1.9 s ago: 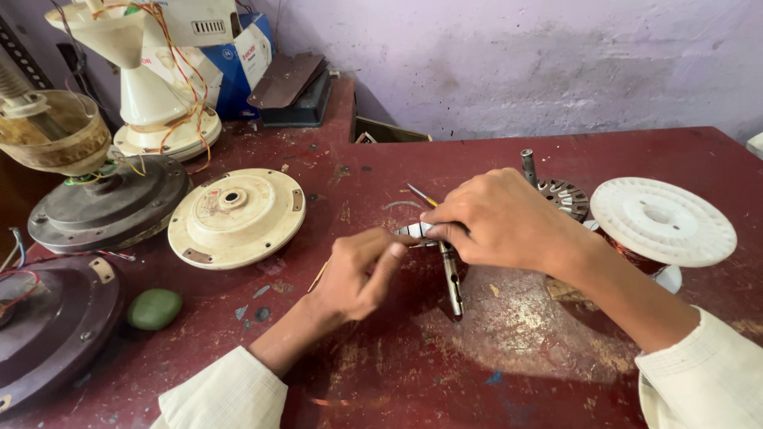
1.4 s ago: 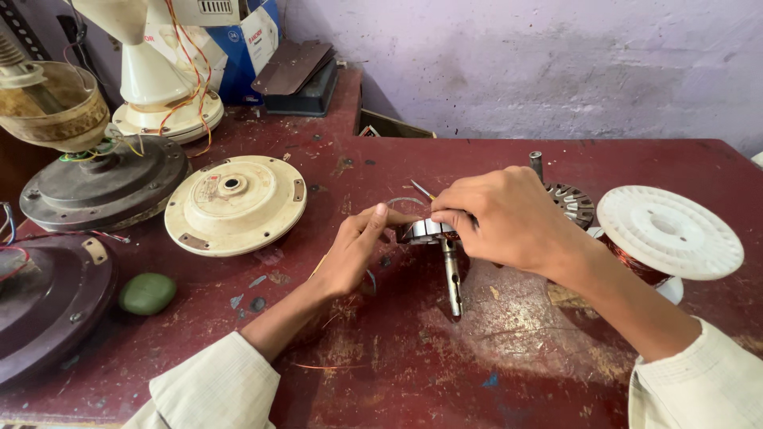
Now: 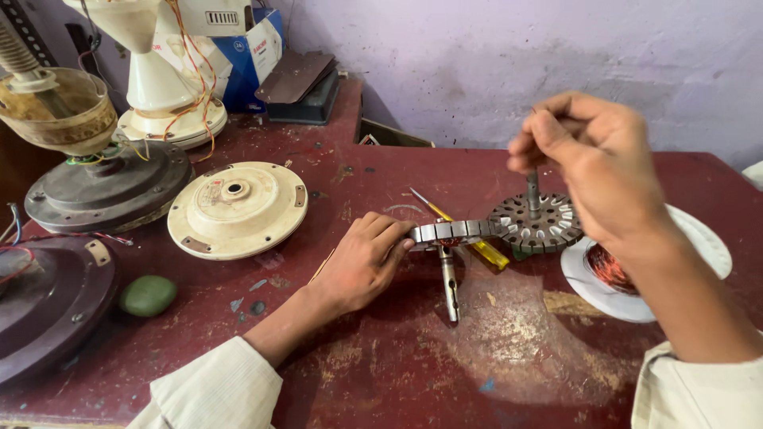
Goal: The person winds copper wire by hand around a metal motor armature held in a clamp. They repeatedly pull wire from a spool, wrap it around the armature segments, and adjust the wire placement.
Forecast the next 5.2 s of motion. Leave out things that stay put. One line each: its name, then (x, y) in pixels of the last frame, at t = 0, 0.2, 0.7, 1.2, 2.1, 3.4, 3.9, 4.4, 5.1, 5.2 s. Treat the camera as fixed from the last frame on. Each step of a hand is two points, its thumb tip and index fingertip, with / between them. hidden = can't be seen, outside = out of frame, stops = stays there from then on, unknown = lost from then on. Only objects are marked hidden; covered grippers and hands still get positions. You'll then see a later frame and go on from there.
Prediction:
steel motor armature with long shaft: (447, 237) (448, 233) (445, 232) (440, 240) (448, 237) (452, 237) (423, 254) stops
thin strand of copper wire: (515, 164) (511, 199) (466, 257) (454, 254) (447, 206) (520, 302) (478, 375) (516, 278) (458, 318) (463, 333)
left hand: (410, 242)/(411, 226) (409, 242)/(410, 226) (411, 241)/(413, 221) (409, 243)/(412, 225) (412, 244)/(417, 220) (412, 243)/(415, 221) (450, 312)/(465, 293) (456, 305)/(438, 314) (453, 320)/(431, 314) (445, 321)/(426, 313)
right hand: (534, 121)/(523, 130) (528, 145)/(515, 150) (476, 231)/(489, 232) (430, 229)/(426, 226) (449, 178)/(455, 175) (526, 302)/(523, 308) (484, 350)/(490, 362) (579, 260)/(562, 255) (680, 272)/(690, 238) (684, 278)/(700, 238)

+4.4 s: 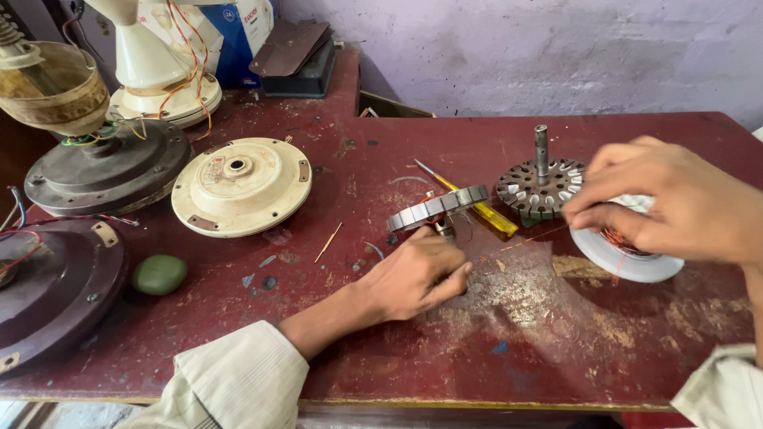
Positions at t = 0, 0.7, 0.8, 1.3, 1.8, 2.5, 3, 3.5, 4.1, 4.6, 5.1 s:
white spool of copper wire: (638, 236) (638, 236) (638, 236) (638, 236) (636, 222) (682, 160) (562, 184) (530, 211) (496, 203) (493, 174) (534, 351)
thin strand of copper wire: (525, 240) (467, 283) (473, 297) (506, 381) (482, 374) (482, 320) (514, 349) (514, 349) (499, 327) (504, 270) (620, 215)
left hand: (463, 271)/(446, 282) (461, 287)/(438, 283) (453, 289)/(433, 283) (461, 291)/(428, 285) (458, 288)/(425, 285) (460, 282)/(449, 274) (454, 126)/(483, 124) (420, 156)/(437, 168) (401, 149)/(424, 169) (392, 151)/(390, 169) (516, 244)/(488, 251)
right hand: (586, 223)/(569, 218) (687, 230)/(697, 197) (691, 236)/(707, 196) (647, 266)/(656, 187) (618, 225)/(625, 176) (652, 203)/(674, 170) (574, 223)/(635, 212) (593, 255)/(661, 216) (499, 262)/(491, 263) (508, 276)/(506, 263) (617, 207)/(611, 203)

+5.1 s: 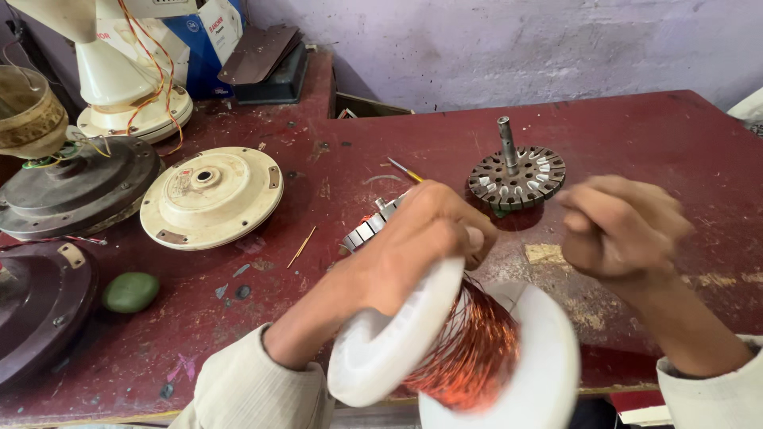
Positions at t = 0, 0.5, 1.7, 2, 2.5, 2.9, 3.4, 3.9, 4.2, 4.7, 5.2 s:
white spool of copper wire: (459, 346) (315, 149) (359, 136) (378, 225) (472, 345) (538, 309) (589, 263) (563, 276) stops
thin strand of copper wire: (560, 209) (444, 274) (456, 242) (525, 207) (516, 197) (572, 149) (548, 170) (527, 234) (462, 221) (537, 237) (566, 220)
left hand: (462, 243)/(443, 251) (201, 149)/(244, 145) (235, 85)/(267, 109) (345, 143)/(332, 165) (508, 265)/(493, 256) (525, 244)/(513, 224) (547, 210)/(524, 188) (462, 190)/(508, 211) (455, 184)/(480, 239) (510, 251)/(514, 275) (518, 276)/(507, 269)
right hand: (572, 200)/(567, 197) (465, 275)/(453, 278) (471, 253)/(466, 246) (550, 204)/(537, 198) (525, 188)/(525, 183) (583, 136)/(608, 135) (569, 160)/(578, 156) (472, 278)/(459, 279) (490, 236)/(475, 220) (586, 212)/(583, 202) (638, 160)/(645, 159)

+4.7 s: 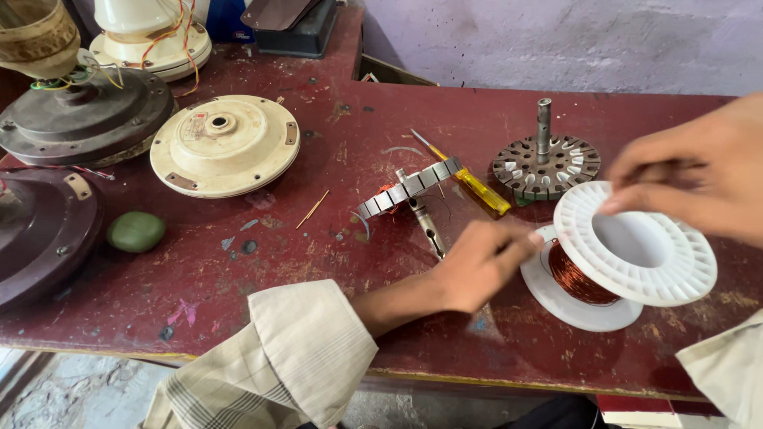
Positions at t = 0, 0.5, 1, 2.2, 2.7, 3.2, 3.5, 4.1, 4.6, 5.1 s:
thin strand of copper wire: (572, 224) (599, 211) (512, 213) (497, 187) (507, 181) (518, 165) (500, 181) (488, 176) (502, 185) (504, 190)
left hand: (534, 237)/(533, 263) (539, 264)/(526, 256) (457, 244)/(435, 243) (487, 191)/(484, 182) (488, 206)/(492, 192) (492, 199)/(477, 204) (487, 199)/(478, 205) (482, 200)/(476, 194) (477, 209)/(486, 187) (472, 207)/(483, 195)
right hand: (619, 206)/(616, 196) (678, 159)/(686, 159) (543, 234)/(563, 226) (513, 185)/(507, 170) (518, 175)/(514, 163) (537, 156)/(553, 163) (524, 207)/(514, 171) (520, 191)/(511, 188) (516, 198)/(513, 172) (530, 202)/(524, 186)

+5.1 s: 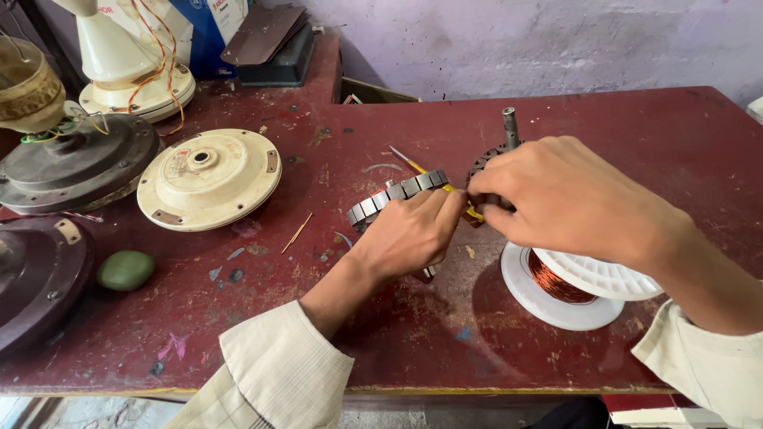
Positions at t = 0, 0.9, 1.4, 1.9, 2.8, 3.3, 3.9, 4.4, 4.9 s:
white spool of copper wire: (581, 272) (581, 272) (581, 272) (581, 272) (581, 272) (553, 258) (555, 263) (579, 225) (606, 227)
thin strand of copper wire: (467, 198) (458, 191) (459, 190) (467, 193) (466, 192) (472, 195) (466, 206) (485, 213) (463, 198)
left hand: (442, 217)/(450, 204) (460, 222)/(450, 208) (448, 215)/(447, 202) (456, 218)/(455, 202) (453, 215)/(463, 191) (453, 214)/(460, 198) (457, 218)/(463, 204) (461, 210)/(463, 201) (452, 217)/(458, 200)
right hand: (490, 209)/(484, 193) (480, 197)/(471, 184) (472, 200)/(471, 189) (477, 193)/(472, 192) (488, 203)/(482, 199) (483, 211)/(486, 190) (481, 214)/(476, 201) (529, 205)/(541, 176) (473, 196)/(477, 191)

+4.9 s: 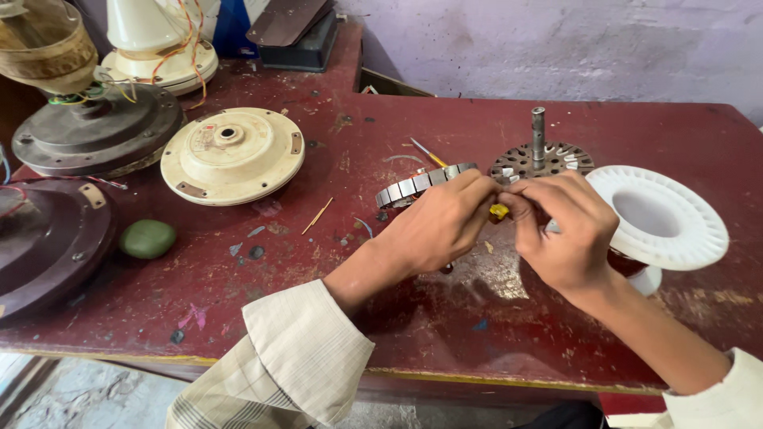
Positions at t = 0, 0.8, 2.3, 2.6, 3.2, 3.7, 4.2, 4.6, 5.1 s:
thin strand of copper wire: (500, 193) (505, 198) (504, 203) (503, 201) (505, 202) (510, 204) (520, 211) (511, 209) (515, 206)
left hand: (487, 211)/(495, 194) (497, 210)/(499, 200) (496, 220)/(500, 201) (494, 214)/(496, 199) (495, 220)/(496, 204) (494, 215)/(499, 199) (507, 215)/(501, 208) (507, 200)/(498, 203) (510, 206)/(501, 211)
right hand: (509, 192)/(514, 187) (509, 206)/(516, 194) (512, 209)/(514, 209) (505, 214)/(523, 192) (521, 217)/(502, 219) (520, 205)/(522, 207) (533, 205)/(526, 206) (517, 217)/(525, 211) (516, 211)/(525, 206)

